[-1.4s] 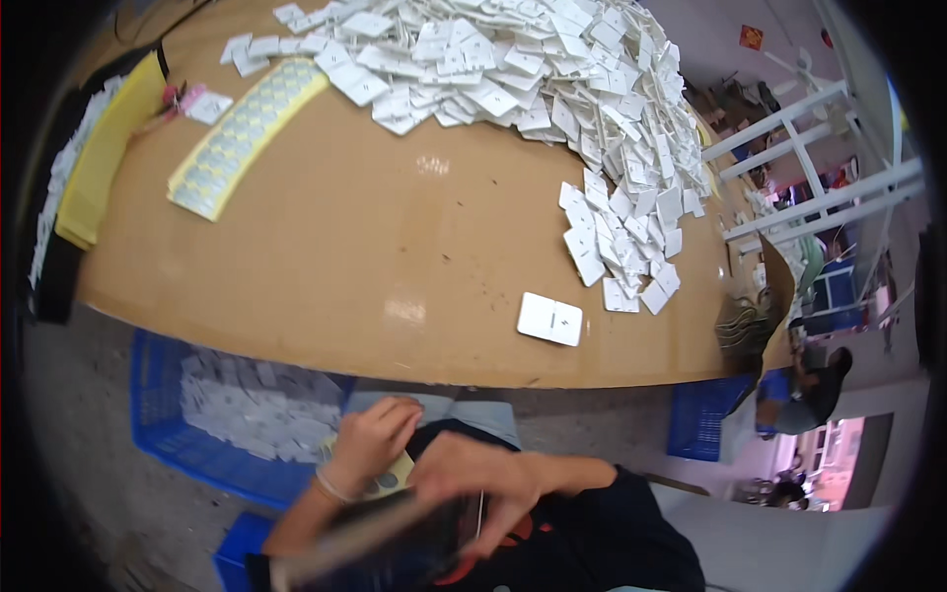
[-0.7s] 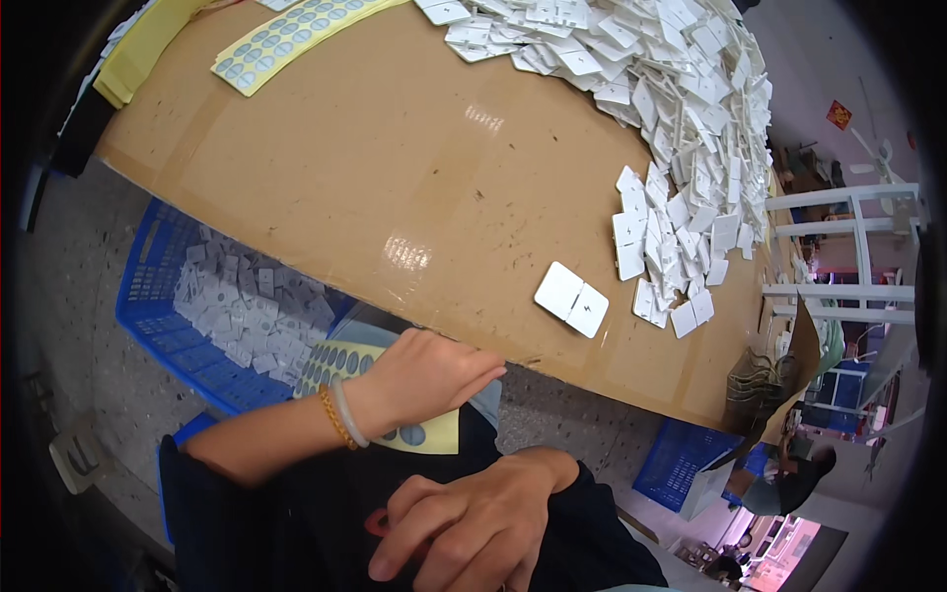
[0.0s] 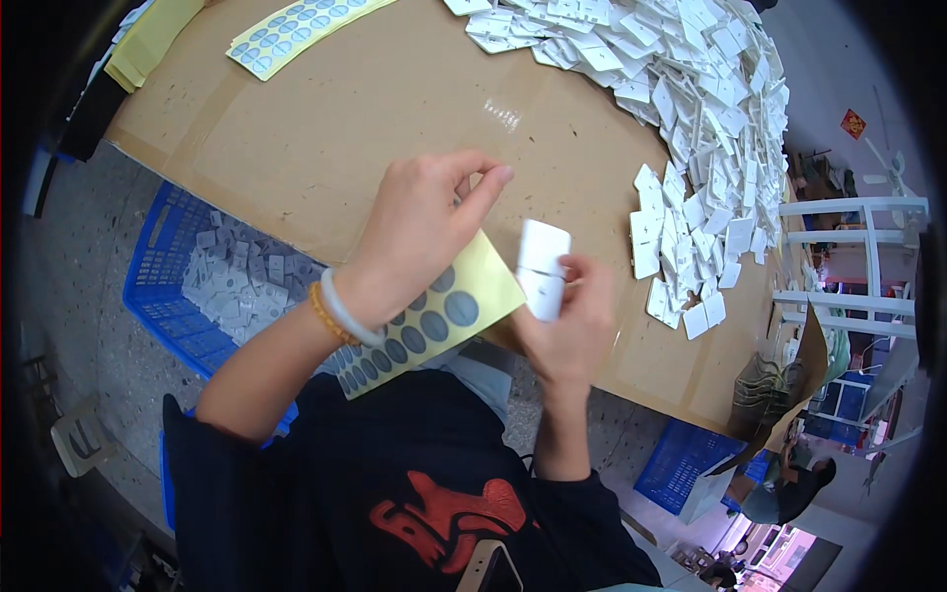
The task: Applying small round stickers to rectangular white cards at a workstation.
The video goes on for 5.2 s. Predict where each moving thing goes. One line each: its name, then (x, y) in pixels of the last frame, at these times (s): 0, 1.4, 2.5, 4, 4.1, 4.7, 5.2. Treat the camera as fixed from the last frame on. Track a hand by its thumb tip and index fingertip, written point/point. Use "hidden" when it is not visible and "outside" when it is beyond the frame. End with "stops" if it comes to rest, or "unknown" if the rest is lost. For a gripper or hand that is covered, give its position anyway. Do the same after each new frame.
yellow sheet of round stickers: (426, 314) (524, 277) (516, 332) (501, 344) (501, 344) (509, 324) (510, 343)
white rectangular card: (542, 269) hidden (526, 245) stops
round silver sticker: hidden hidden hidden hidden hidden (523, 273) (543, 283)
left hand: (505, 175)/(495, 176) (550, 272)/(561, 257) (544, 268)/(539, 273) (529, 274)/(533, 275) (528, 274)/(533, 274) (511, 292)/(520, 246) (518, 294)/(524, 254)
right hand: (521, 281)/(564, 259) (572, 279)/(588, 262) (553, 285)/(571, 265) (540, 291)/(561, 278) (540, 291)/(560, 278) (539, 285)/(553, 281) (540, 308)/(558, 279)

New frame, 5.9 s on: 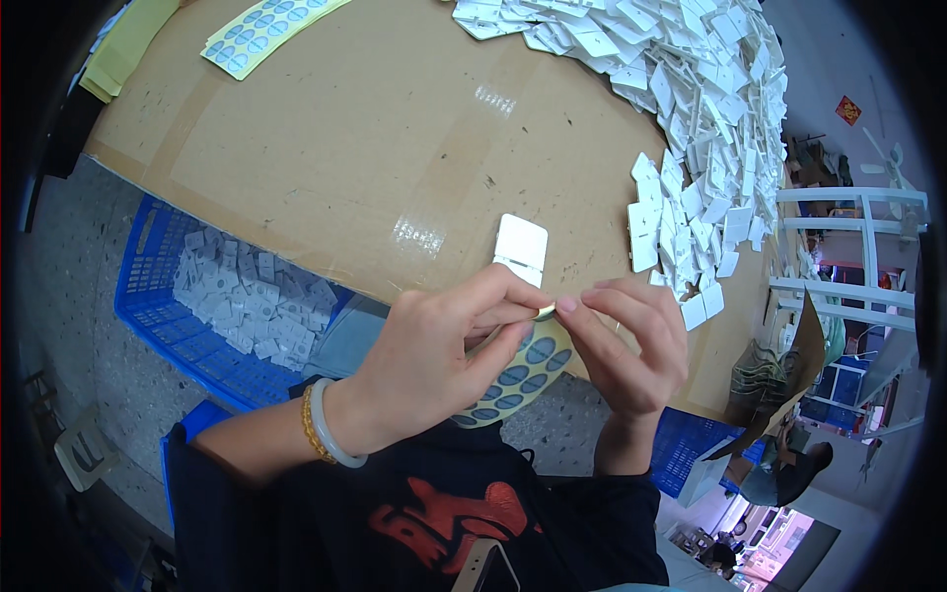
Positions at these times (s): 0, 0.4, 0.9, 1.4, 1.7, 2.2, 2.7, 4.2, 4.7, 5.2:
yellow sheet of round stickers: (515, 367) (500, 371) (477, 411) (460, 408) (359, 344) (411, 338) (406, 338) (349, 400) (353, 388) (361, 388)
smartphone: (487, 570) (487, 570) (487, 570) (487, 570) (487, 570) (487, 570) (487, 570) (468, 571) (451, 571) (486, 566)
round silver sticker: (545, 311) (540, 336) (556, 311) (586, 309) (545, 244) (524, 252) (520, 254) hidden hidden hidden
left hand: (520, 328)/(534, 302) (511, 320)/(533, 297) (535, 327)/(531, 318) (494, 321)/(504, 286) (485, 322)/(518, 291) (484, 324)/(510, 296) (484, 327)/(510, 299) (490, 438)/(460, 429) (494, 428)/(468, 422) (509, 422)/(478, 414)
right hand: (568, 320)/(567, 304) (554, 347)/(556, 341) (574, 312)/(586, 291) (608, 300)/(617, 296) (567, 235)/(559, 239) (537, 240)/(530, 245) (534, 246)/(528, 250) (450, 533)/(407, 571) (450, 527)/(417, 569) (496, 530)/(457, 574)

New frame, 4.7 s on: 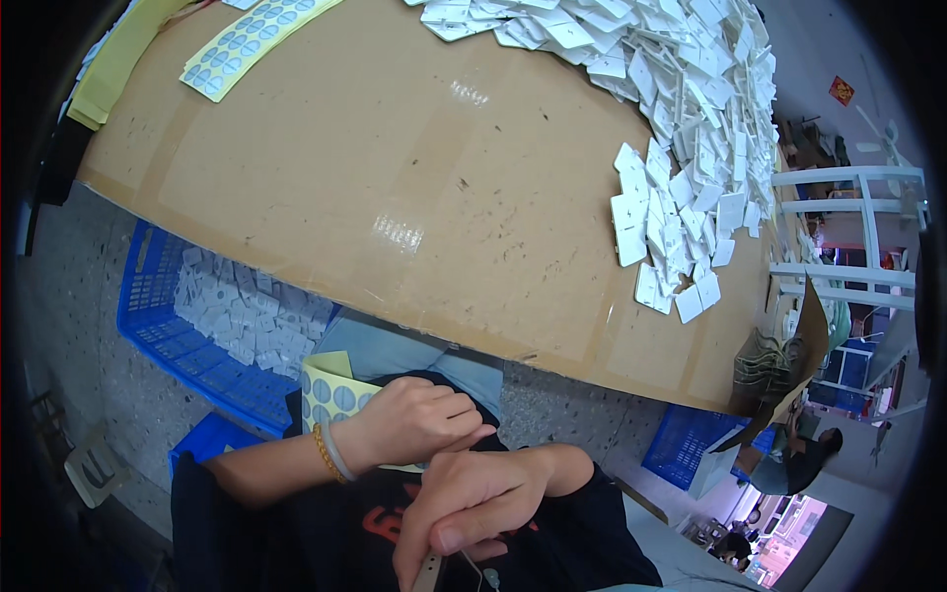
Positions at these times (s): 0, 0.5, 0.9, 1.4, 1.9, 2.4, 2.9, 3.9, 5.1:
yellow sheet of round stickers: (340, 397) (348, 396) (394, 414) (379, 339) (366, 296) (362, 306) (387, 376) (427, 450) (321, 279)
smartphone: (447, 574) (482, 568) stops
white rectangular card: hidden hidden hidden (536, 220) (479, 252) (460, 260) (439, 277) (482, 286) (482, 286)
white rectangular card: hidden hidden hidden (527, 152) (527, 152) (527, 152) (536, 152) (497, 203) (500, 205)
white rectangular card: hidden hidden hidden hidden hidden (584, 199) (579, 194) (571, 185) (516, 196)
left hand: (482, 431)/(454, 426) (496, 424)/(465, 417) (491, 385)/(468, 380) (486, 251)/(457, 267) (472, 223)/(444, 224) (454, 220)/(427, 207) (404, 273)/(405, 293) (495, 382)/(470, 415) (490, 242)/(468, 181)
right hand: (421, 532)/(395, 572) (464, 535)/(433, 578) (650, 213)/(664, 199) (618, 187)/(633, 173) (619, 208)/(618, 179) (538, 274)/(569, 236) (538, 180)/(574, 153) (594, 177)/(590, 181) (555, 164)/(566, 158)

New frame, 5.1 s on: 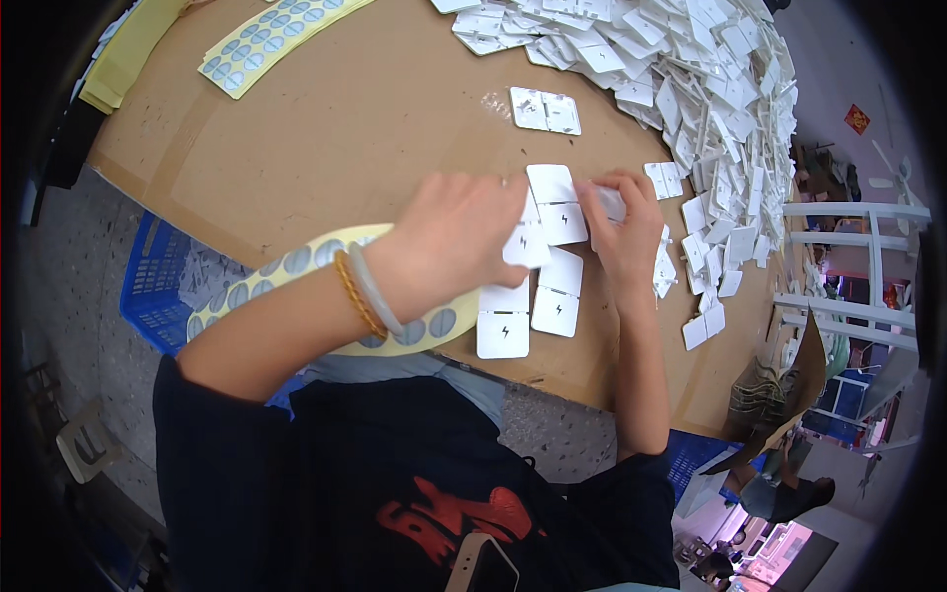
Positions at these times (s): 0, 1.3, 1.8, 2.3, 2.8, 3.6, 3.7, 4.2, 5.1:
yellow sheet of round stickers: (340, 289) (360, 358) (437, 357) (413, 390) (431, 396) (438, 401) (438, 402) (438, 406) (410, 452)
white rectangular card: (503, 314) (503, 314) (503, 314) (503, 314) (503, 314) (503, 314) (503, 314) (503, 314) (475, 332)
white rectangular card: (522, 226) (427, 216) stops
white rectangular card: (607, 203) (602, 236) stops
round silver sticker: hidden hidden hidden hidden hidden (477, 346) (480, 346) (486, 349) (526, 338)
left hand: (511, 267)/(496, 203) (371, 248)/(372, 262) (434, 394)/(450, 321) (429, 368)/(434, 347) (449, 348)/(446, 340) (458, 345)/(454, 338) (459, 345)/(455, 338) (460, 349)/(457, 338) (476, 380)/(461, 398)
right hand: (581, 191)/(591, 185) (410, 262)/(406, 213) (463, 386)/(546, 329) (487, 356)/(493, 335) (495, 352)/(483, 340) (489, 357)/(489, 341) (489, 358)/(490, 339) (496, 360)/(502, 339) (492, 374)/(518, 344)

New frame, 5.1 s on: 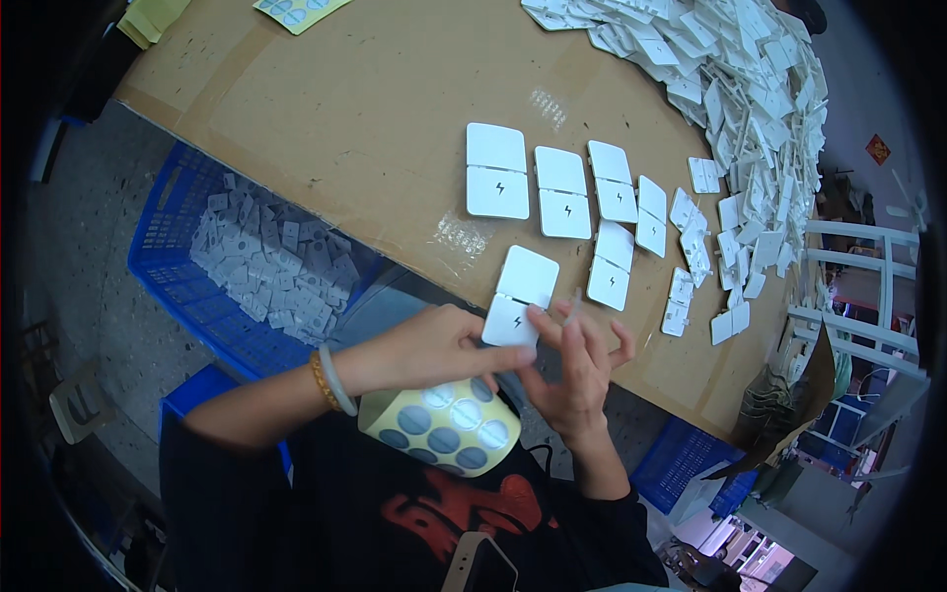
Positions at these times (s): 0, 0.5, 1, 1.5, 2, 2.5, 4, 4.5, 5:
yellow sheet of round stickers: (441, 423) (435, 412) (436, 413) (437, 413) (434, 413) (292, 415) (387, 378) (412, 405) (413, 406)
white rectangular card: (497, 170) (497, 170) (497, 170) (497, 170) (497, 170) (487, 210) (484, 222) (490, 296) (485, 300)
round silver sticker: (574, 306) (543, 298) (523, 290) (523, 290) (522, 284) hidden hidden hidden hidden
round silver sticker: hidden hidden hidden hidden hidden hidden hidden (536, 272) (500, 288)
left hand: (522, 346)/(497, 369) (502, 332)/(472, 363) (504, 331)/(480, 362) (505, 334)/(481, 362) (500, 335)/(478, 361) (291, 340)/(258, 360) (454, 275)/(440, 295) (477, 319)/(466, 338) (473, 317)/(457, 341)
right hand: (531, 345)/(573, 308) (571, 292)/(566, 288) (538, 284)/(532, 280) (536, 285)/(532, 281) (519, 281)/(543, 269) (477, 261)/(476, 207) (515, 329)/(526, 289) (539, 285)/(548, 261) (516, 279)/(509, 276)

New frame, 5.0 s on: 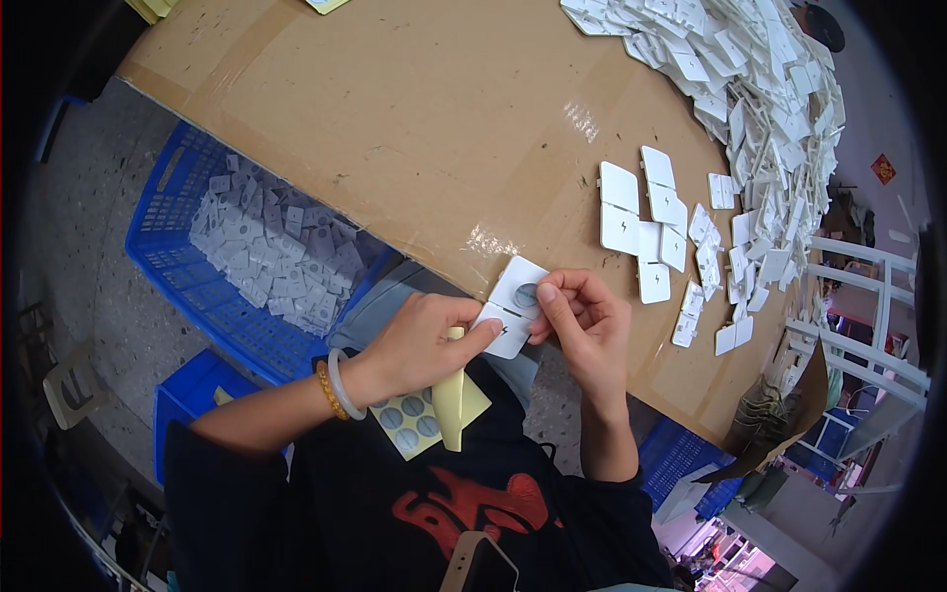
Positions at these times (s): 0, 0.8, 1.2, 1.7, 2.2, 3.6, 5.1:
yellow sheet of round stickers: (432, 410) (426, 408) (336, 332) (525, 350) (531, 322) (471, 407) (346, 331)
white rectangular card: (618, 209) (618, 209) (575, 230) (569, 246) (569, 246) (518, 297) hidden
round silver sticker: hidden hidden hidden (543, 319) (552, 306) (537, 282) hidden
left hand: (498, 324)/(478, 345) (468, 330)/(463, 333) (280, 279)/(310, 311) (536, 299)/(546, 293) (546, 303)/(554, 287) (523, 316)/(503, 351) (277, 266)/(321, 296)
right hand: (544, 288)/(536, 284) (538, 267)/(553, 261) (543, 266)/(566, 228) (558, 343)/(579, 318) (565, 313)/(578, 293) (550, 274)/(545, 274) (628, 304)/(634, 279)

